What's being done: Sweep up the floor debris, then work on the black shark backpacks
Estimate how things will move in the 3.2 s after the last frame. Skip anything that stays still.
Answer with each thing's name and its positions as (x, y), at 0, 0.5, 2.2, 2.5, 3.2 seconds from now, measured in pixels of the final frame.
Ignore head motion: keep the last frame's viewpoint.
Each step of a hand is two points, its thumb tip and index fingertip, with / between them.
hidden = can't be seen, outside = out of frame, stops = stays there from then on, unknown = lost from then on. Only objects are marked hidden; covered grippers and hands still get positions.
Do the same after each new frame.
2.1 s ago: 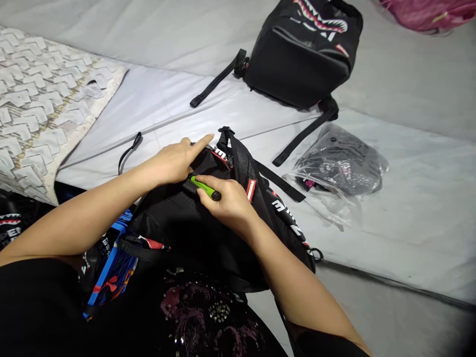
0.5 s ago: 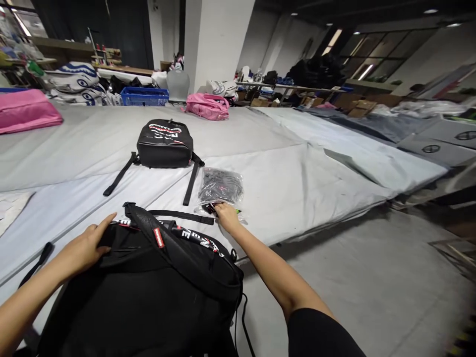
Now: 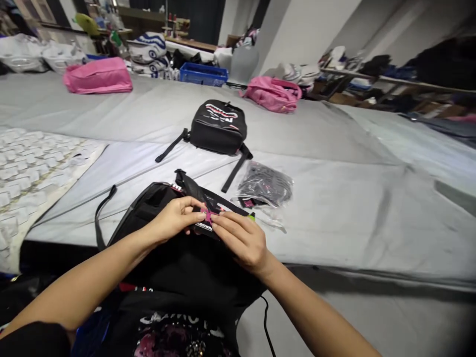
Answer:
black shark backpack: (190, 248) (186, 250) (160, 231) (197, 230) (252, 43)
green pen-shaped lighter: (251, 217) (212, 206) hidden (216, 256) (248, 206)
black and pink tag: (206, 219) (187, 201) hidden hidden hidden
left hand: (206, 210)/(202, 209) (162, 218)/(160, 200) (148, 223)/(145, 205) (155, 226)/(166, 205) (237, 87)/(264, 66)
right hand: (226, 231)/(212, 224) (197, 204)/(193, 204) unknown

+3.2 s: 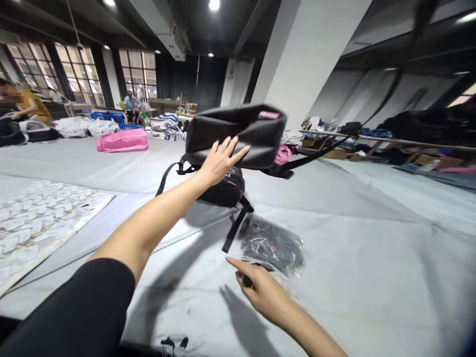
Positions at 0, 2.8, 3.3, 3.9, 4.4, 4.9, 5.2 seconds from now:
black shark backpack: (234, 137) (216, 177) stops
black shark backpack: hidden hidden outside (171, 344) (171, 319) (162, 325) (153, 327)
green pen-shaped lighter: (248, 281) hidden (183, 287) hidden hidden (221, 348) (221, 335)

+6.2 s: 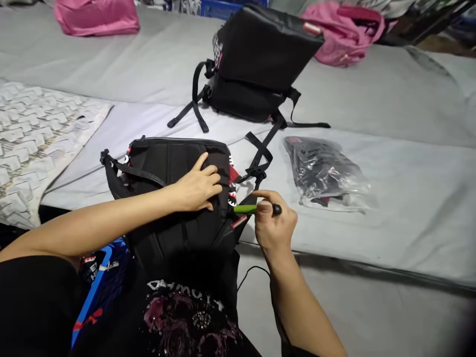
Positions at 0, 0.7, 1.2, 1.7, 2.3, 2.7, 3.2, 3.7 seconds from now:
black shark backpack: (178, 203) (181, 195) (179, 195) (180, 189) (178, 190) (177, 189) stops
green pen-shaped lighter: (254, 209) (254, 206) (255, 208) (254, 207) (250, 205) (248, 204) stops
left hand: (212, 203)/(213, 190) (219, 213)/(217, 201) (220, 206)/(217, 202) unknown
right hand: (261, 199)/(250, 196) (234, 197)/(233, 201) (242, 195)/(237, 203) (243, 194)/(238, 203) (235, 193)/(233, 205) (231, 194)/(231, 204) stops

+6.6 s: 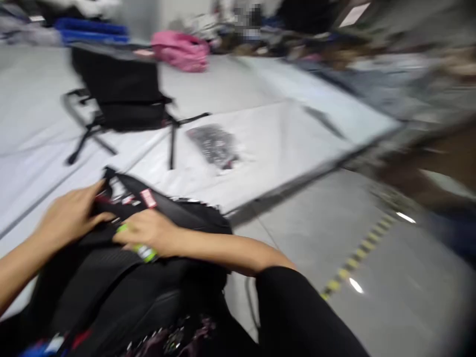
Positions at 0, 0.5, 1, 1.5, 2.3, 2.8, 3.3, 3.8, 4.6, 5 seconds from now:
black shark backpack: (126, 268) (153, 250) (140, 256) (147, 251) (146, 251) (146, 251) (153, 247) (154, 245) (140, 246) (140, 248)
green pen-shaped lighter: (139, 245) (145, 224) (135, 216) (140, 219) (133, 217) (136, 217) (122, 233) (123, 231) (99, 234) (102, 235)
left hand: (117, 203)/(113, 175) (124, 218)/(121, 184) (117, 204)/(125, 180) (121, 216)/(112, 181) (119, 214)/(110, 185) (116, 217)/(111, 185) (94, 236)/(99, 191) (81, 238)/(80, 197) (81, 232)/(82, 195) (83, 231)/(84, 195)
right hand: (119, 256)/(116, 247) (133, 227)/(125, 215) (125, 222)/(122, 222) (130, 227)/(125, 223) (130, 223)/(123, 220) (131, 222)/(127, 220) (113, 240)/(112, 237) (115, 238)/(109, 233) (95, 239)/(89, 237) (95, 239)/(88, 238)

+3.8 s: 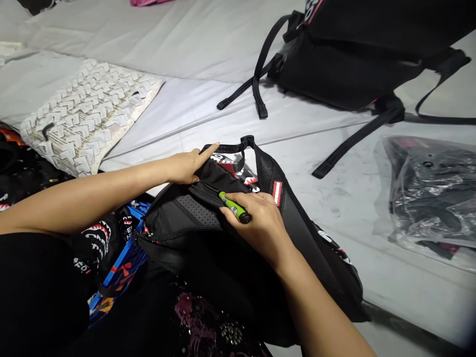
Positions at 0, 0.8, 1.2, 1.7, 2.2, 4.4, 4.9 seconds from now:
black shark backpack: (245, 243) (234, 233) (233, 234) (230, 231) (232, 230) (230, 242) (218, 253)
green pen-shaped lighter: (234, 207) (212, 190) (214, 193) (218, 193) (217, 192) hidden (273, 188)
left hand: (196, 179)/(217, 144) (198, 174)/(220, 143) (200, 174)/(220, 144) (199, 174)/(222, 144) (199, 174)/(222, 144) (206, 183)/(221, 147) (206, 166)/(208, 140)
right hand: (223, 207)/(222, 198) (207, 191)/(203, 185) stops

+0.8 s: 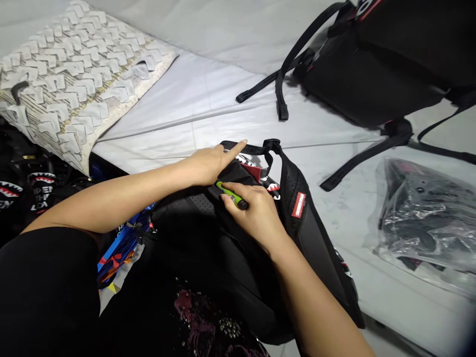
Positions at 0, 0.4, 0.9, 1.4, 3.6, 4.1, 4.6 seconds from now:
black shark backpack: (253, 243) (251, 244) (247, 241) (249, 239) (243, 250) (246, 271) (237, 280)
green pen-shaped lighter: (231, 194) (233, 198) (239, 198) (237, 197) hidden (328, 213) (304, 214)
black and pink tag: hidden hidden hidden hidden hidden (267, 184) (250, 185)
left hand: (215, 173)/(245, 142) (217, 174)/(245, 143) (215, 174)/(246, 143) (215, 173)/(246, 143) (223, 184)/(245, 146) (239, 172)/(244, 139) (246, 184)/(237, 175)

